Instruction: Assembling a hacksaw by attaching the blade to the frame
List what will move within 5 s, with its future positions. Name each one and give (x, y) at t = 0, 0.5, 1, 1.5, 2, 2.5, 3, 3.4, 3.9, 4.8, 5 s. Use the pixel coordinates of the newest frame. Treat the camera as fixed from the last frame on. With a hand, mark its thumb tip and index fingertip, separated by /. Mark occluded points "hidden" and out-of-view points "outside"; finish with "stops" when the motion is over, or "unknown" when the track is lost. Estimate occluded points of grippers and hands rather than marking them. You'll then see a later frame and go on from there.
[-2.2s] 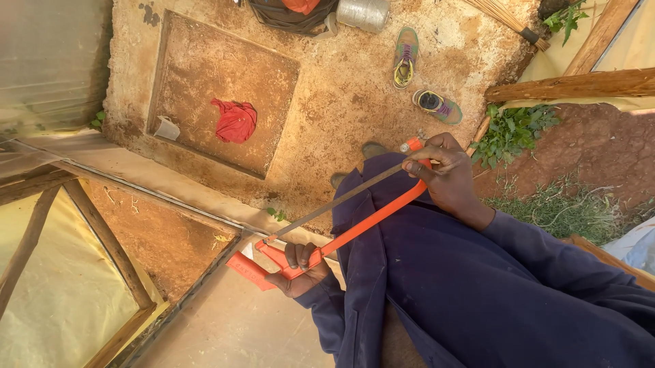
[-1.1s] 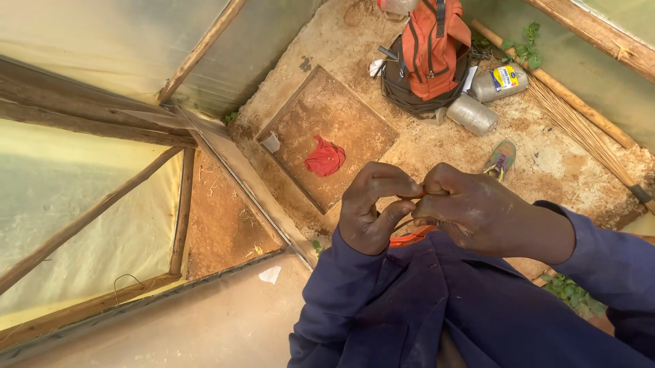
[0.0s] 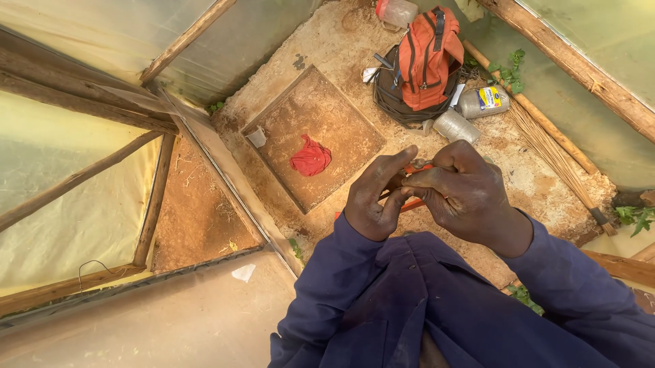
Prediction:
orange hacksaw frame: (411, 204) (403, 201) (444, 144) (409, 166) (414, 176) (416, 177) (392, 169) (388, 176) (394, 180) (379, 165) (381, 164)
thin metal hacksaw blade: hidden hidden hidden (381, 200) (374, 202) (367, 202) (356, 201) (346, 210) (342, 210) (352, 208) (366, 231)
left hand: (408, 185)/(408, 146) (406, 169)/(412, 155) (391, 159)/(395, 160) (360, 178)/(362, 181) (348, 189)/(349, 192) (349, 187)/(348, 176) (339, 178)/(345, 156) (323, 188)/(321, 169) (324, 191)/(320, 174) (343, 181)/(318, 157) (332, 175)/(330, 160)
right hand: (409, 183)/(406, 182) (405, 183)/(410, 185) (406, 183)/(430, 164) (380, 206)/(372, 211) (376, 203)/(369, 220) (370, 205)/(366, 226) (364, 204)/(355, 224) (352, 212)/(345, 232) (348, 214)/(344, 236) (339, 203)/(340, 220) (341, 198)/(343, 216)

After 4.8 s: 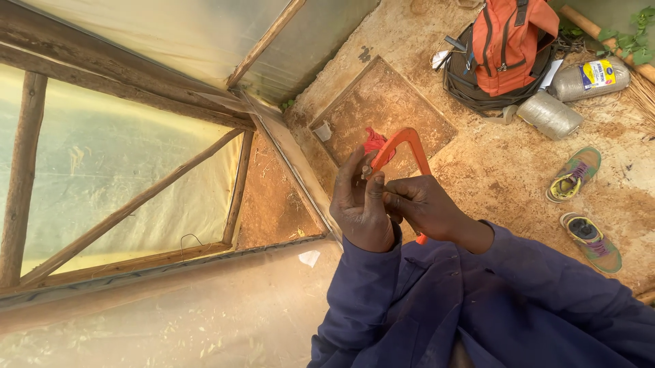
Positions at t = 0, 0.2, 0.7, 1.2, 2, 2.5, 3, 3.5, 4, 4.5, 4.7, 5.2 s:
orange hacksaw frame: (421, 156) (424, 155) (419, 159) (423, 201) (427, 201) (431, 198) (433, 183) (451, 194) (395, 232) (469, 215) (464, 225) (471, 248)
thin metal hacksaw blade: (394, 199) (409, 224) hidden hidden hidden hidden hidden hidden hidden hidden hidden (391, 238)
left hand: (379, 173)/(356, 150) (370, 167)/(370, 152) (383, 165)/(386, 148) (412, 173)/(413, 154) (416, 181)/(420, 168) (419, 180)/(432, 169) (426, 182)/(432, 168) (440, 191)/(452, 180) (451, 208)/(469, 192) (461, 206)/(474, 197) (461, 212)/(477, 201) (459, 221)/(487, 213)
right hand: (380, 194)/(382, 211) (383, 189)/(386, 207) (388, 192)/(403, 205) (396, 175)/(406, 170) (410, 171)/(415, 174) (417, 165)/(421, 167) (430, 172)/(439, 159) (465, 194)/(455, 162) (487, 194)/(506, 185) (488, 205)/(477, 176) (484, 188)/(473, 181) (491, 199)/(492, 191)

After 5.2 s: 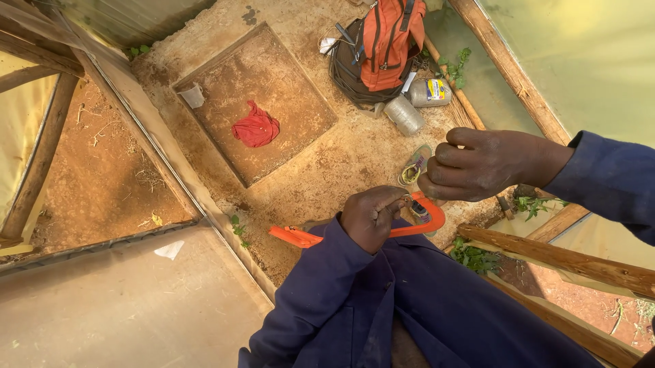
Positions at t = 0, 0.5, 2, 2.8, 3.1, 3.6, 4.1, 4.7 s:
orange hacksaw frame: (401, 231) (404, 237) (340, 218) (331, 223) (326, 225) (327, 222) (334, 214) (393, 191)
thin metal hacksaw blade: (315, 224) (322, 236) hidden hidden hidden hidden hidden hidden
left hand: (385, 205)/(411, 197) (405, 196)/(408, 186) (424, 221)/(401, 223) (410, 201)/(398, 192) (403, 193)/(391, 190) (401, 199)/(395, 194) (401, 206)/(398, 197) (386, 198)/(385, 192)
right hand: (428, 184)/(427, 177) (422, 195)/(437, 187) (400, 221)/(421, 202) (399, 210)/(415, 189) (395, 190)/(404, 183) (397, 209)/(407, 192) (402, 217)/(416, 195) (402, 184)/(389, 191)

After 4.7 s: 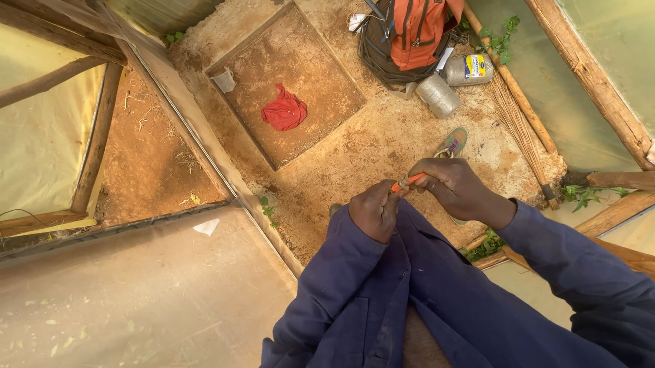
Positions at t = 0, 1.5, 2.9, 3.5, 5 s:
orange hacksaw frame: (409, 182) (326, 216) (343, 209) (412, 219) (376, 289)
left hand: (402, 189)/(402, 182) (398, 193)/(397, 185) (403, 181)/(405, 171) (406, 190)/(411, 180) (396, 256)/(405, 264)
right hand: (418, 176)/(405, 181) (396, 205)/(398, 177) (416, 188)/(433, 169) (418, 196)/(431, 180) (424, 256)/(396, 243)

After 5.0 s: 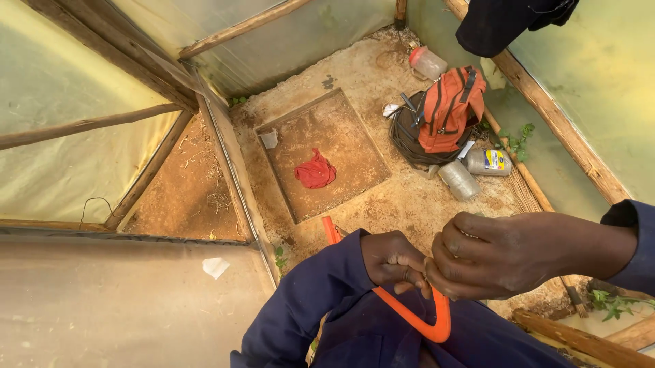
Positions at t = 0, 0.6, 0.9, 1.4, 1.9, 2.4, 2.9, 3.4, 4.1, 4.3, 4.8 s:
orange hacksaw frame: (401, 310) (406, 325) (404, 326) (410, 306) (364, 243) (342, 234) (352, 257) (361, 232) (321, 268) (327, 257) (346, 190)
thin metal hacksaw blade: hidden (374, 253) (367, 255) (358, 238) (350, 224) (344, 212) (369, 223) hidden hidden hidden hidden
left hand: (422, 283)/(429, 296) (436, 296)/(446, 307) (423, 289)/(432, 304) (372, 274)/(388, 292) (346, 254)/(356, 261) (333, 249)/(323, 231) (334, 267)/(332, 255) (330, 269)/(322, 271) (329, 232)/(331, 245) (336, 213)/(344, 234) (352, 212)/(355, 205)
right hand: (450, 279)/(425, 262) (445, 305)/(458, 287) (433, 299)/(443, 280) (404, 271)/(377, 263) (361, 275)/(375, 282) (356, 243)/(354, 256) (390, 237)/(391, 252) (375, 252)/(386, 248) (319, 271)/(318, 260) (317, 264)/(321, 255) (344, 206)/(353, 204)

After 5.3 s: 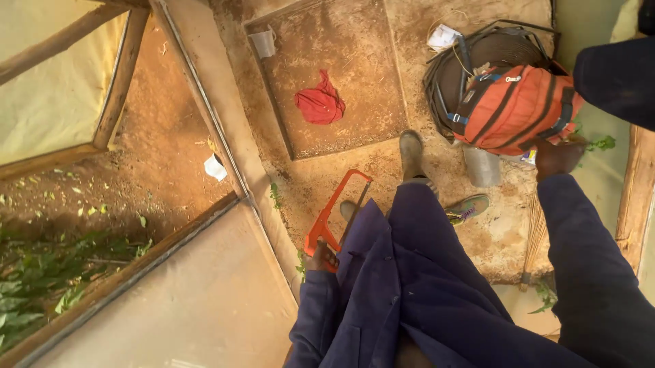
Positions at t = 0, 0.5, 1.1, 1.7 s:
orange hacksaw frame: (325, 215) (324, 253) (298, 222) (245, 228)
thin metal hacksaw blade: (354, 213) (337, 258) hidden hidden
orange and black backpack: (515, 108) (512, 104) (446, 130) (280, 73)
left hand: (322, 236)/(319, 250) (328, 261)/(313, 243) (296, 223)/(311, 229) (253, 220)/(254, 229)
right hand: (529, 137)/(569, 133) (553, 98)/(552, 98) (491, 103)/(494, 117) (252, 52)/(275, 26)

